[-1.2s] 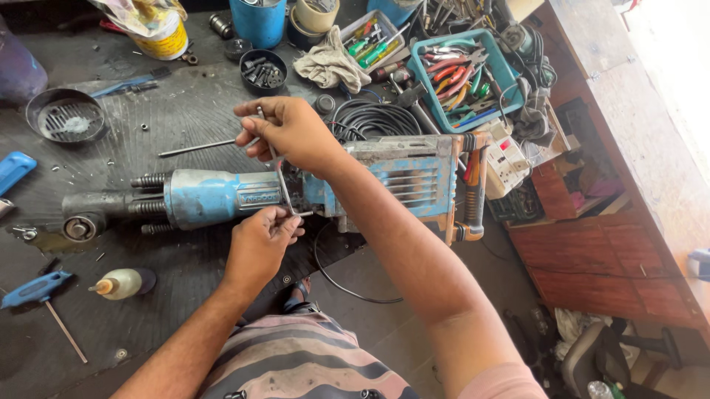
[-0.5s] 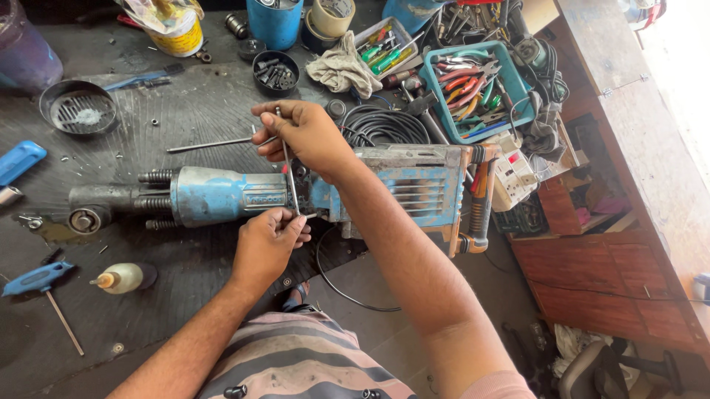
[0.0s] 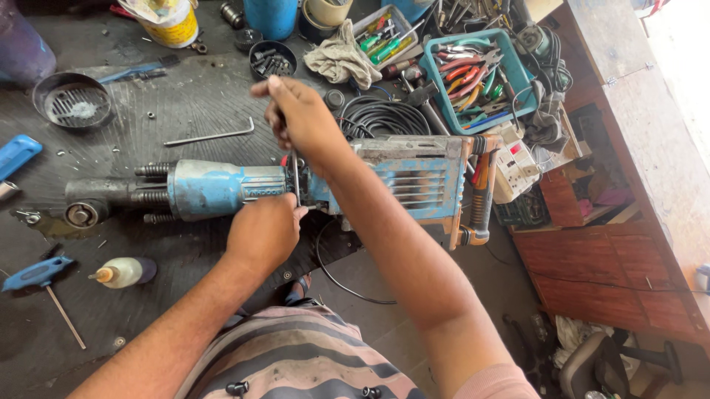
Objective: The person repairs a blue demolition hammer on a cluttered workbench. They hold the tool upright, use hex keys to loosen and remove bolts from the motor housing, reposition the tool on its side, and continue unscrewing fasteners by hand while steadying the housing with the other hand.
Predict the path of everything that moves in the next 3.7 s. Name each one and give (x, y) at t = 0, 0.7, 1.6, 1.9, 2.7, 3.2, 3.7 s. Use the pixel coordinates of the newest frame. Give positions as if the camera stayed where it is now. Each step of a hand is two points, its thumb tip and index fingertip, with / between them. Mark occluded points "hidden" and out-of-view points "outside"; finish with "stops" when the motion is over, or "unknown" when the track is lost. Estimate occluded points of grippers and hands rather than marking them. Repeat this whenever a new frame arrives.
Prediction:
silver L-shaped hex key: (295, 168) (304, 240) (307, 195) (293, 175) (292, 175) (292, 171) (289, 187)
left hand: (306, 210)/(289, 218) (301, 223)/(307, 222) (292, 234)/(302, 223) (302, 216)/(304, 220) (304, 213)/(302, 223) (302, 210)/(301, 219) (300, 208)/(284, 215)
right hand: (276, 80)/(260, 94) (294, 310)/(279, 292) (298, 144)/(283, 133) (273, 110)/(261, 109) (270, 108)/(255, 107) (275, 103)/(259, 103) (265, 138)/(249, 130)

